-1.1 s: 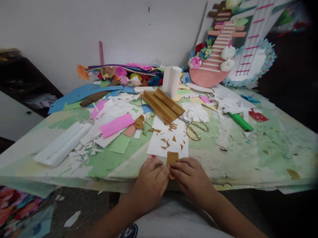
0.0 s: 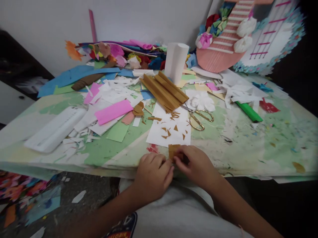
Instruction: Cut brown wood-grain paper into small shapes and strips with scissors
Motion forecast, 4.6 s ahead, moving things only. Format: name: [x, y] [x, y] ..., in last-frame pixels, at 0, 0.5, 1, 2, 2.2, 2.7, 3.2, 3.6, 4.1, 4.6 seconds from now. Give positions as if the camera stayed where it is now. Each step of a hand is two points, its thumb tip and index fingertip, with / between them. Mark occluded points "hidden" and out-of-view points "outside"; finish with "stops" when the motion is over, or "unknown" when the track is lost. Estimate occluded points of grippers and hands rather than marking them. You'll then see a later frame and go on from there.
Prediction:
gold-handled scissors: [196, 116] [196, 116] [196, 116] [196, 116] [196, 116] [196, 116] [194, 113] [192, 113] [197, 116] [201, 108]
small folded brown paper piece: [174, 151] [174, 150] [174, 149] [174, 149] [174, 148] [180, 161] [156, 98] [151, 103] stops
left hand: [171, 169]/[169, 165] [171, 173]/[172, 164] [174, 174]/[176, 161] [176, 173]/[179, 159] [175, 171]/[179, 158] [181, 172]/[184, 165] [164, 94]/[156, 93] [157, 99]/[153, 98] [158, 101]/[155, 100] [156, 98]/[154, 97]
right hand: [177, 158]/[178, 158] [177, 157]/[177, 157] [179, 156]/[178, 151] [180, 174]/[175, 160] [181, 173]/[175, 161] [189, 167]/[184, 168] [195, 119]/[201, 119] [195, 118]/[202, 117] [199, 118]/[204, 121] [191, 114]/[192, 108]

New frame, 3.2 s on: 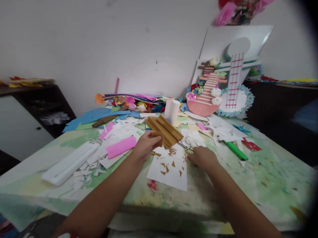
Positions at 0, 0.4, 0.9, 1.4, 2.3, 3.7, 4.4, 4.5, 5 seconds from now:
gold-handled scissors: [188, 149] [187, 149] [191, 152] [191, 147] [167, 153] [178, 144] [181, 145] stops
small folded brown paper piece: [158, 139] [153, 141] [154, 142] [154, 141] [156, 142] [158, 143] [167, 145] [168, 147] [162, 140]
left hand: [163, 137]/[158, 135] [158, 139]/[155, 138] [159, 140]/[156, 139] [157, 138]/[155, 136] [160, 139]/[157, 137] [160, 140]/[160, 140] [164, 152]/[169, 149] [166, 152]/[169, 149] [163, 144]/[162, 144]
right hand: [189, 155]/[194, 155] [189, 154]/[195, 153] [193, 154]/[197, 157] [183, 151]/[184, 146] [161, 159]/[163, 151] [170, 148]/[173, 151] [172, 147]/[174, 148] stops

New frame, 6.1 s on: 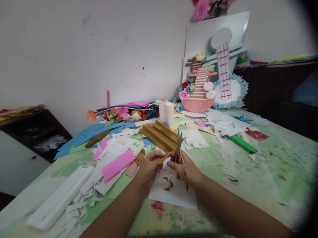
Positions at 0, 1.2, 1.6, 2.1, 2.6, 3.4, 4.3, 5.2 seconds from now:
gold-handled scissors: [179, 155] [175, 157] [172, 158] [172, 159] [173, 157] [174, 156] [174, 157] [173, 159]
small folded brown paper piece: [162, 159] [160, 153] [156, 150] [153, 150] [156, 149] [160, 155] [165, 163] [164, 167]
left hand: [166, 160]/[162, 156] [161, 152]/[162, 152] [150, 148]/[159, 148] [149, 148]/[159, 147] [152, 149]/[161, 148] [163, 153]/[163, 153] [166, 157]/[166, 160] [168, 167]/[168, 171]
right hand: [168, 162]/[172, 157] [170, 161]/[176, 159] [172, 166]/[176, 160] [174, 165]/[177, 161] [174, 163]/[177, 159] [177, 160]/[179, 156] [176, 162]/[177, 154] [176, 166]/[176, 160]

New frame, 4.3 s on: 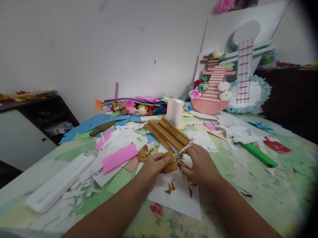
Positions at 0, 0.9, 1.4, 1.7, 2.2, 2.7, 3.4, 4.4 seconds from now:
gold-handled scissors: [179, 158] [178, 161] [179, 158] [178, 161] [178, 162] [181, 160] [181, 160] [194, 151]
small folded brown paper piece: [169, 163] [168, 168] [169, 159] [167, 163] [167, 162] [167, 165] [168, 167] [175, 158]
left hand: [171, 157]/[171, 160] [173, 169]/[172, 173] [171, 164]/[173, 175] [166, 151]/[170, 158] [174, 157]/[172, 164] [173, 158]/[171, 163] [174, 162]/[174, 167] [176, 169]/[171, 162]
right hand: [181, 164]/[183, 156] [181, 169]/[181, 162] [180, 164]/[183, 160] [182, 164]/[184, 159] [182, 163]/[185, 160] [185, 160]/[186, 162] [181, 161]/[188, 163] [181, 159]/[185, 157]

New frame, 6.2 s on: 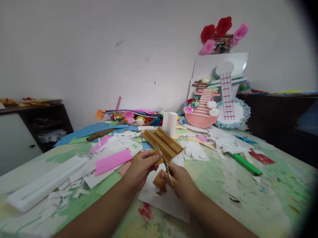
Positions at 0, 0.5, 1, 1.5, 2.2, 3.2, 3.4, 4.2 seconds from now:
gold-handled scissors: [167, 167] [177, 161] [170, 183] stops
small folded brown paper piece: [158, 157] [161, 161] [160, 162] [163, 163] [167, 163] [167, 164] stops
left hand: [161, 157]/[158, 159] [161, 159]/[163, 160] [161, 156]/[161, 163] [164, 160]/[163, 168] [168, 163]/[169, 172] [168, 168]/[163, 179] [167, 169]/[162, 179] [168, 172]/[163, 182]
right hand: [160, 172]/[164, 176] [169, 161]/[175, 166] [167, 168]/[163, 156] [168, 170]/[161, 168] [169, 164]/[173, 164] [171, 167]/[174, 166] [170, 167]/[174, 166] [172, 168]/[177, 167]

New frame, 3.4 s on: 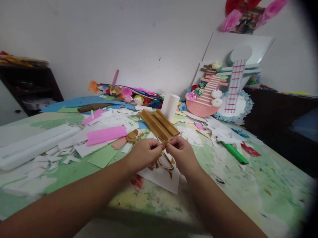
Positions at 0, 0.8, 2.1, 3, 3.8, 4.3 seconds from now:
small folded brown paper piece: [165, 143] [166, 145] [164, 143] [164, 138] [163, 137] [158, 137]
left hand: [164, 147]/[158, 156] [165, 150]/[159, 159] [160, 146]/[155, 156] [163, 140]/[162, 142] [163, 140]/[163, 142] [159, 135]/[157, 138]
right hand: [167, 146]/[171, 146] [169, 147]/[174, 146] [165, 147]/[167, 136] [168, 141]/[173, 140] [165, 144]/[166, 146] [163, 153]/[165, 155]

